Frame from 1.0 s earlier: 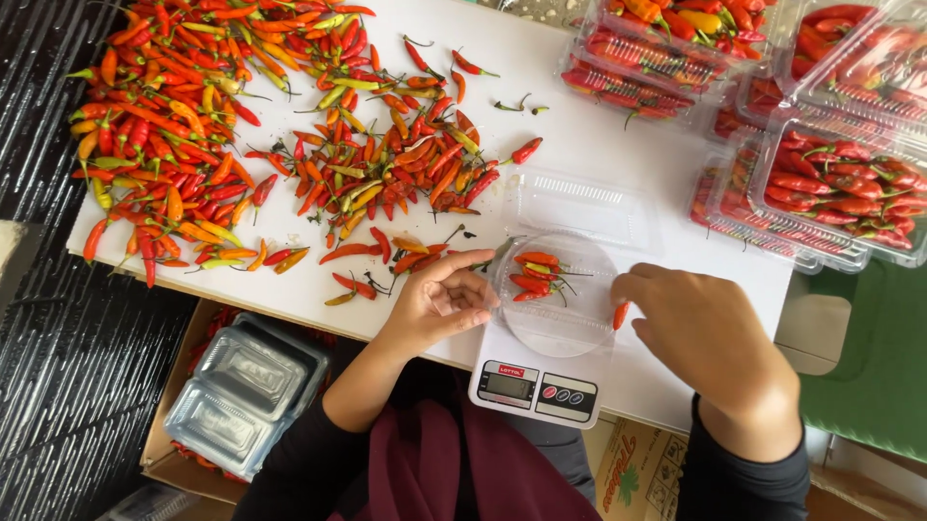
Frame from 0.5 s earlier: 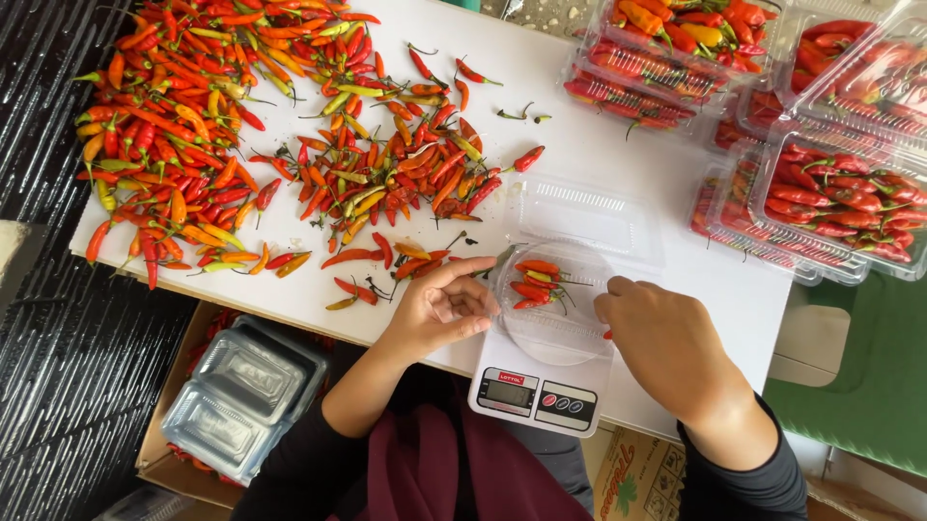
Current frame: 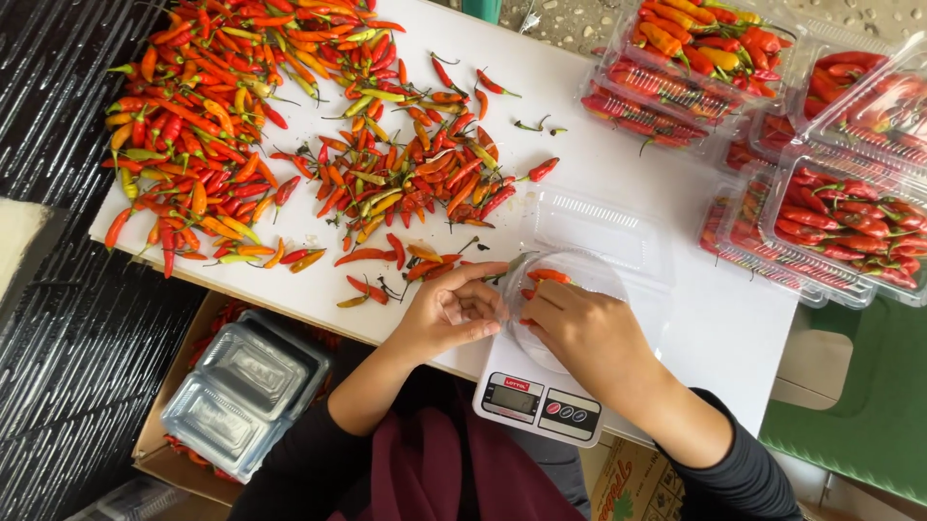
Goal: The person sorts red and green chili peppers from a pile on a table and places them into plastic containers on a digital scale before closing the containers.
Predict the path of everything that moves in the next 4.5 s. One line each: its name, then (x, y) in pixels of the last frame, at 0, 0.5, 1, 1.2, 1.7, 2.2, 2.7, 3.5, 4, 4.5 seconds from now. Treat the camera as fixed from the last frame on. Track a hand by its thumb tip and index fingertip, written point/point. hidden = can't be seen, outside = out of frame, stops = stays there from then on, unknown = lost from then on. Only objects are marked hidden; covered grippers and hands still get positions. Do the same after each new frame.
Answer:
yellow-orange chili pepper: hidden hidden hidden hidden hidden hidden hidden hidden (321, 217) (495, 276)
left hand: (499, 332)/(505, 268) (495, 323)/(503, 276) (485, 332)/(503, 309) (482, 340)/(499, 313) (481, 338)/(497, 323) (477, 333)/(498, 323) (470, 332)/(493, 324) (473, 333)/(492, 323) (471, 333)/(494, 323) (482, 337)/(504, 327)
right hand: (533, 322)/(535, 320) (538, 323)/(533, 308) (484, 258)/(478, 237) (426, 250)/(404, 234) (433, 239)/(422, 221) (386, 229)/(359, 219) (386, 222)/(377, 218) (362, 231)/(367, 233) (348, 222)/(332, 211) (525, 286)/(520, 267)

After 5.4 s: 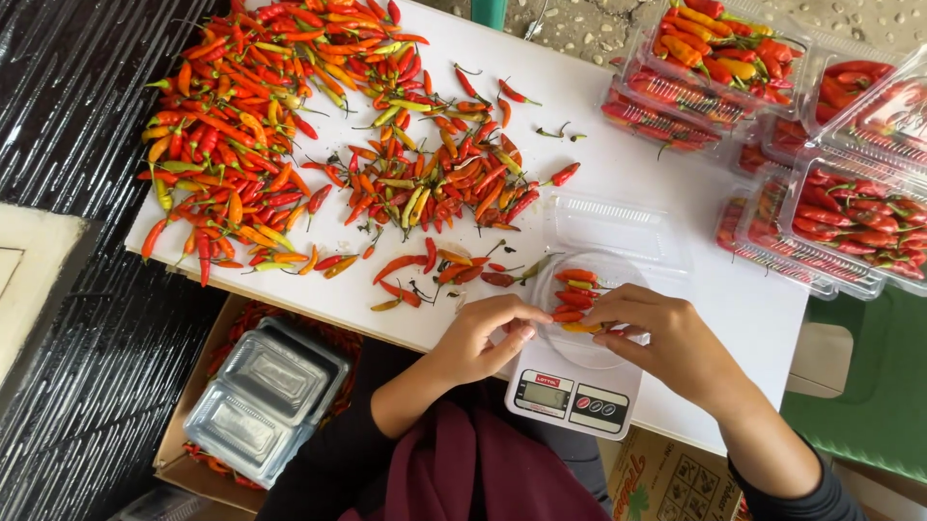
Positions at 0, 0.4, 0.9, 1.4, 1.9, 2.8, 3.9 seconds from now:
red-orange chili pepper: hidden (618, 331) (632, 326) (589, 306) (575, 299) stops
left hand: (533, 328)/(551, 320) (534, 328)/(552, 320) (532, 330)/(550, 323) (531, 329)/(549, 321) (531, 329)/(549, 319) (529, 330)/(548, 318) (518, 325)/(532, 307)
right hand: (596, 336)/(584, 325) (598, 333)/(589, 328) (636, 333)/(621, 317) (587, 316)/(581, 300) (619, 341)/(617, 322) (605, 325)/(604, 302) (569, 315)/(564, 291)

